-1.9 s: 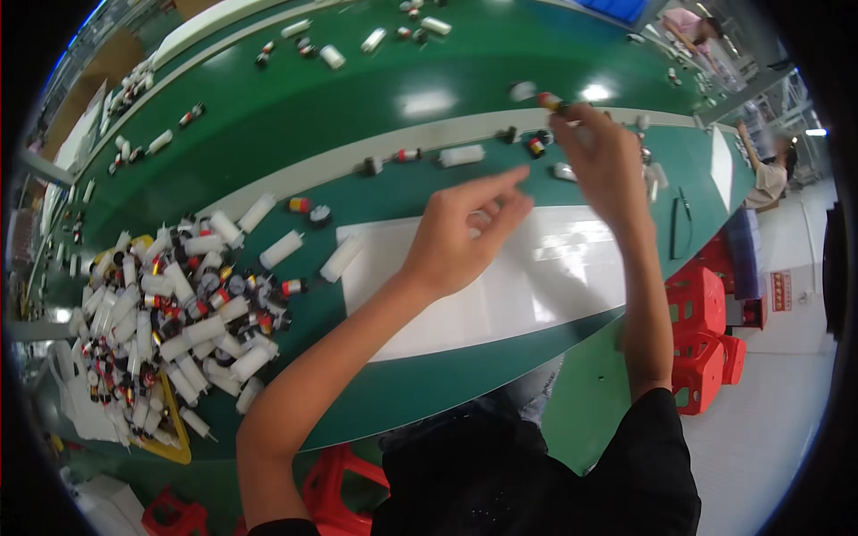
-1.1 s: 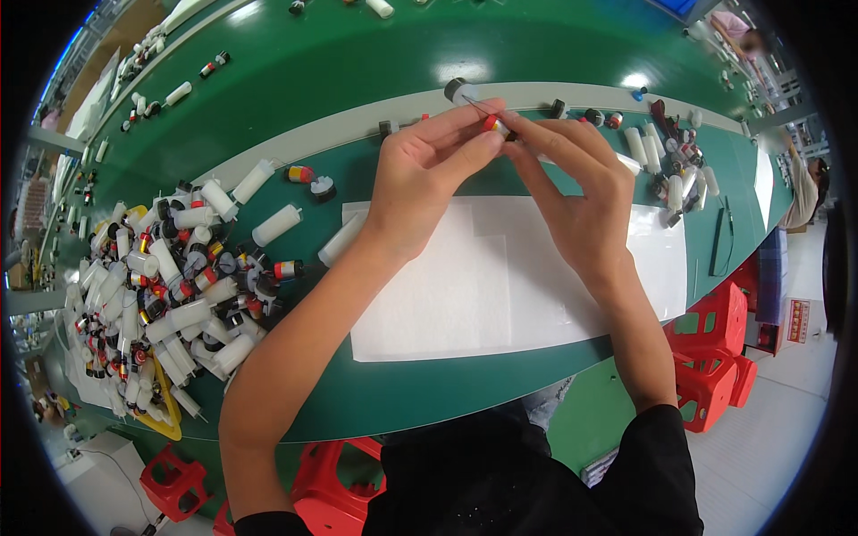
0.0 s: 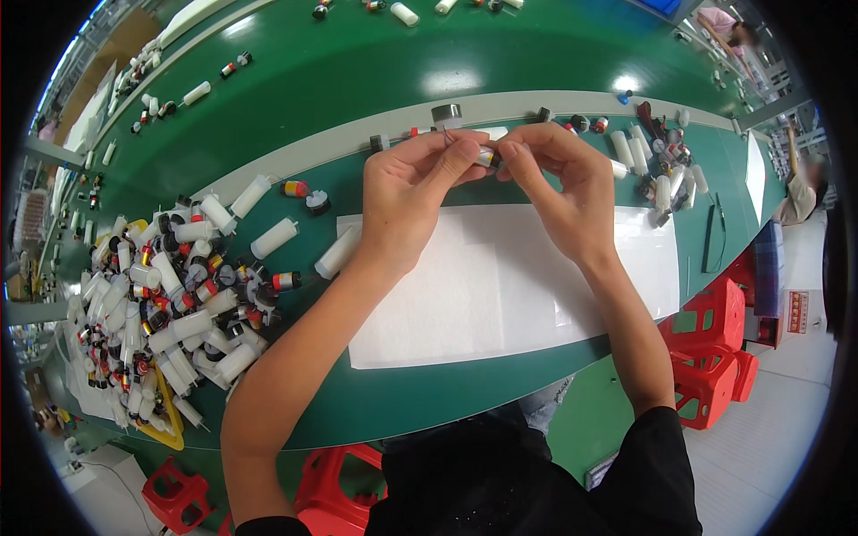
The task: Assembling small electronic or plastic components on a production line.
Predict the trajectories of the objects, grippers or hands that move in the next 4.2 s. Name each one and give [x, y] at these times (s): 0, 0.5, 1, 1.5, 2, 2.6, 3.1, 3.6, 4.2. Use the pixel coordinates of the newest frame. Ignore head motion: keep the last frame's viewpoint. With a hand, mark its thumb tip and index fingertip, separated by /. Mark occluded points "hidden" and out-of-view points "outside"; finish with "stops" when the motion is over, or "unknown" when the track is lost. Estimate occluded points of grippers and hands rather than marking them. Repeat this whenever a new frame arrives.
white tube component with red motor and grey cap: [485, 157] [477, 164] [485, 169] [500, 167] [511, 162] [584, 146] [663, 52] stops
white tube component with red motor and grey cap: [446, 4] [446, 4] [446, 4] [446, 4] [446, 4] [446, 4] [525, 11] [485, 118] [452, 129]
small white sticker: hidden hidden [483, 246] [512, 184] [508, 191] hidden hidden hidden hidden
left hand: [473, 142]/[484, 137] [475, 149]/[486, 152] [484, 148]/[494, 153] [499, 165]/[507, 160] [499, 175]/[506, 155] [527, 236]/[534, 163] [532, 290]/[548, 236] [460, 118]/[483, 129] [434, 125]/[451, 109]
right hand: [510, 150]/[503, 146] [522, 260]/[520, 225] [504, 245]/[506, 244] [528, 179]/[532, 173] [517, 168]/[525, 144] [562, 168]/[553, 164] [505, 20]/[507, 2] [491, 115]/[493, 85] [491, 179]/[501, 146]

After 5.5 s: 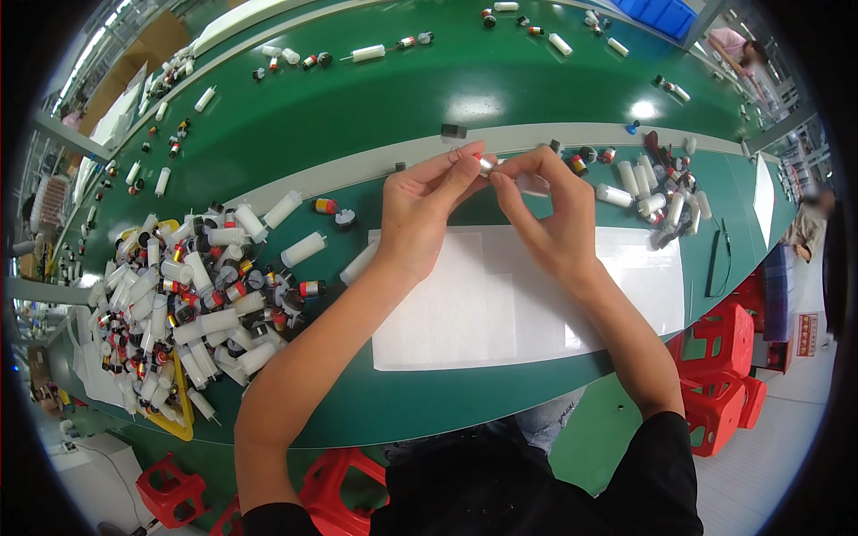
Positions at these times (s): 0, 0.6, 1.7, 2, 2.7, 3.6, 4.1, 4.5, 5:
white tube component with red motor and grey cap: [485, 163] [482, 183] [488, 168] [511, 175] [665, 83] [699, 92] stops
white tube component with red motor and grey cap: [540, 33] [540, 33] [540, 33] [540, 33] [540, 33] [478, 146] [470, 163] [483, 171] [489, 181]
left hand: [471, 156]/[481, 146] [482, 172]/[478, 158] [472, 176]/[473, 159] [487, 197]/[483, 164] [504, 238]/[507, 209] [444, 148]/[466, 155] [473, 165]/[479, 142] [486, 182]/[487, 163] [480, 169]/[490, 161]
right hand: [500, 187]/[505, 169] [507, 294]/[512, 286] [501, 178]/[503, 167] [506, 179]/[511, 153] [655, 83]/[661, 83] [480, 209]/[477, 195] [504, 185]/[510, 170] [502, 185]/[509, 176] [503, 189]/[513, 180]

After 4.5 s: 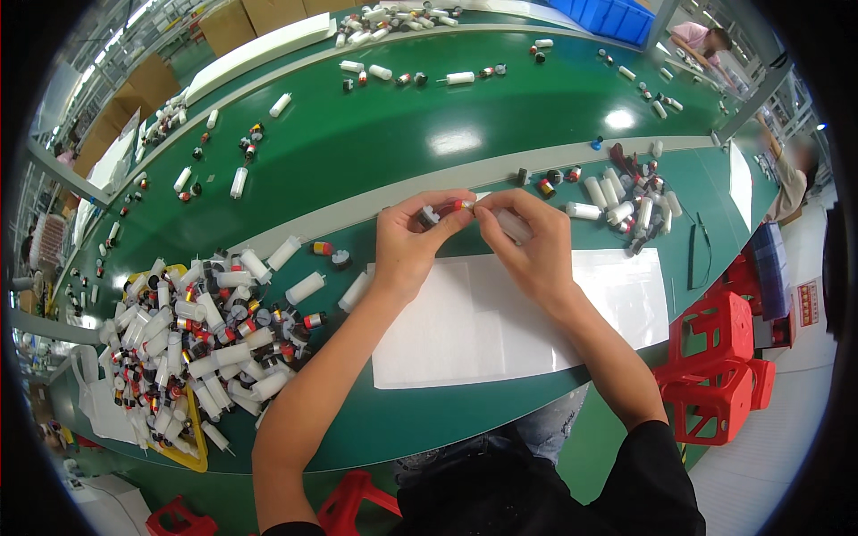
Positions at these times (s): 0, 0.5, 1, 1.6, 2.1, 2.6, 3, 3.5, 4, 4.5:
white tube component with red motor and grey cap: [464, 205] [471, 213] [474, 214] [477, 214] [472, 217] [478, 221] [615, 100] [661, 93] stops
white tube component with red motor and grey cap: [481, 74] [481, 74] [481, 74] [481, 74] [481, 74] [481, 74] [481, 74] [532, 50] [466, 200] [426, 190]
small white sticker: hidden hidden hidden [540, 254] [483, 222] hidden hidden hidden hidden hidden
left hand: [469, 214]/[469, 197] [462, 203]/[472, 195] [467, 208]/[474, 199] [467, 207]/[475, 198] [471, 215]/[474, 203] [464, 238]/[462, 197] [471, 246]/[470, 197] [473, 254]/[481, 215] [442, 200]/[462, 191] [419, 183]/[433, 173]
right hand: [483, 215]/[489, 206] [485, 218]/[493, 210] [499, 329]/[502, 315] [554, 246]/[554, 240] [492, 215]/[490, 204] [477, 224]/[466, 241] [613, 108]/[611, 102] [545, 83]/[542, 77] [484, 195]/[471, 183] [444, 231]/[452, 190]

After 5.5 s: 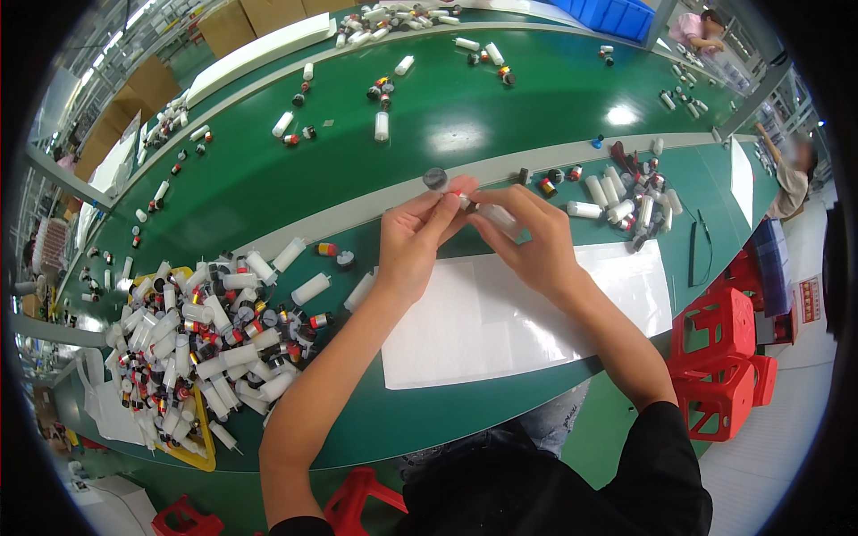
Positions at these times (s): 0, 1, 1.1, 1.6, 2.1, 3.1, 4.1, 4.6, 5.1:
white tube component with red motor and grey cap: [460, 200] [483, 204] [482, 206] [491, 204] [485, 204] [488, 205] [507, 201] [633, 114] [610, 68]
small white sticker: hidden hidden hidden [533, 310] [526, 282] hidden [523, 317] stops
left hand: [452, 192]/[465, 179] [481, 199]/[489, 188] [482, 199]/[491, 191] [472, 198]/[479, 188] [475, 196]/[482, 186] [479, 197]/[489, 187] [483, 221]/[480, 195] [483, 234]/[489, 226] [492, 257]/[501, 248]
right hand: [484, 222]/[484, 199] [524, 338]/[520, 318] [520, 345]/[518, 331] [551, 303]/[547, 303] [539, 284]/[542, 273] [556, 268]/[563, 256] [499, 205]/[496, 201] [589, 143]/[593, 139] [581, 87]/[590, 79]

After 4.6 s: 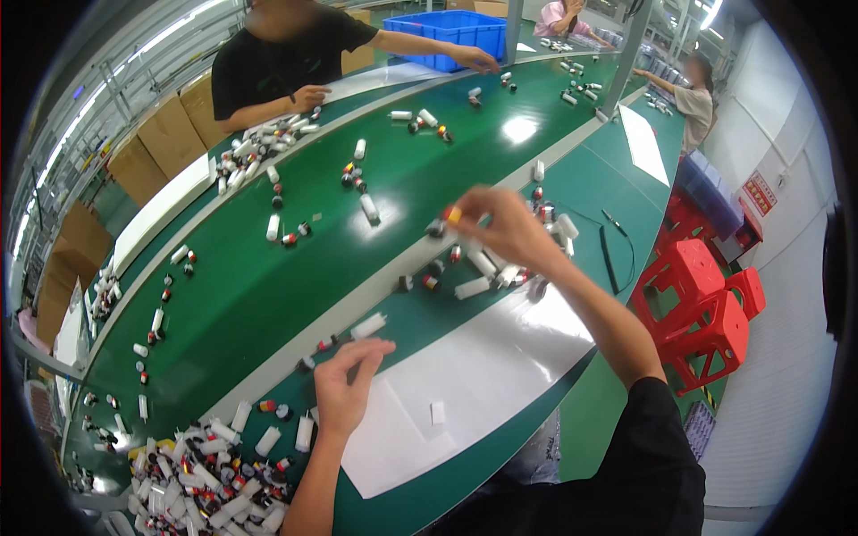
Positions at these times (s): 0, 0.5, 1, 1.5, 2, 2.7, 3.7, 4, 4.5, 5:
white tube component with red motor and grey cap: [452, 214] [464, 119] [434, 139] [434, 139] [434, 139] hidden hidden hidden hidden hidden
white tube component with red motor and grey cap: [365, 197] [365, 197] [365, 197] [365, 197] [396, 189] hidden [391, 347] [387, 329] [364, 320] [374, 332]
left hand: [381, 355]/[386, 345] [398, 371]/[403, 361] [397, 358]/[399, 350] [398, 365]/[402, 358] [404, 361]/[408, 355] [409, 350]/[411, 346] [383, 344]/[410, 339] [366, 349]/[385, 331] [361, 331]/[360, 315] [380, 346]/[373, 323]
right hand: [451, 227]/[457, 216] [452, 142]/[459, 129] [458, 165]/[460, 137] [408, 172]/[429, 165] [397, 211]/[420, 206] [245, 283]/[245, 265] [388, 373]/[377, 360] [373, 337]/[369, 327] [395, 342]/[379, 305] [391, 342]/[391, 336]

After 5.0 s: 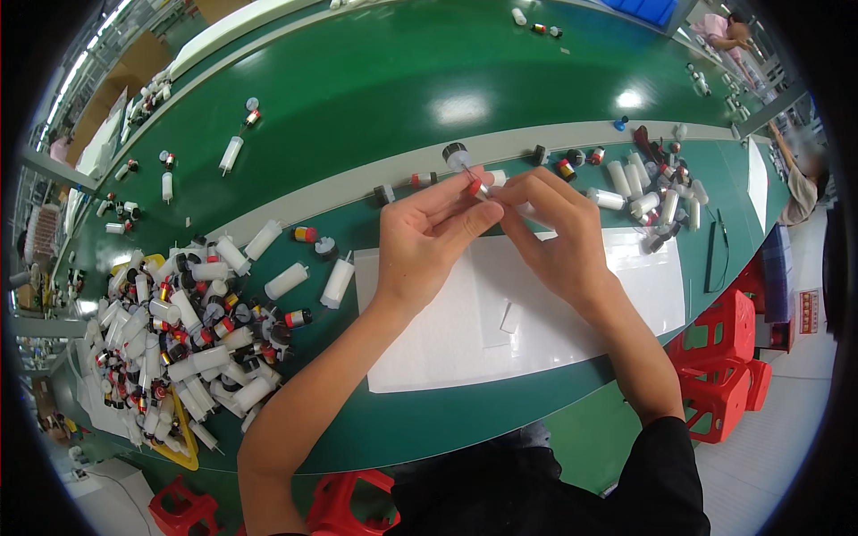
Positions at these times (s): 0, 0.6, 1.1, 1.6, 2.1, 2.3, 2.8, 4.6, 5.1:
white tube component with red motor and grey cap: [479, 189] [494, 205] [487, 207] [490, 201] [494, 211] [474, 207] [479, 209] hidden hidden
left hand: [492, 204]/[487, 175] [473, 187]/[483, 179] [476, 181]/[481, 172] [474, 185]/[484, 182] [482, 179]/[492, 179] [474, 190]/[484, 185] [495, 190]/[498, 197] unknown
right hand: [502, 206]/[509, 199] [509, 225]/[515, 207] [516, 328]/[525, 300] [509, 333]/[523, 310] [528, 331]/[525, 303] [519, 341]/[509, 319] [536, 282]/[536, 287] unknown

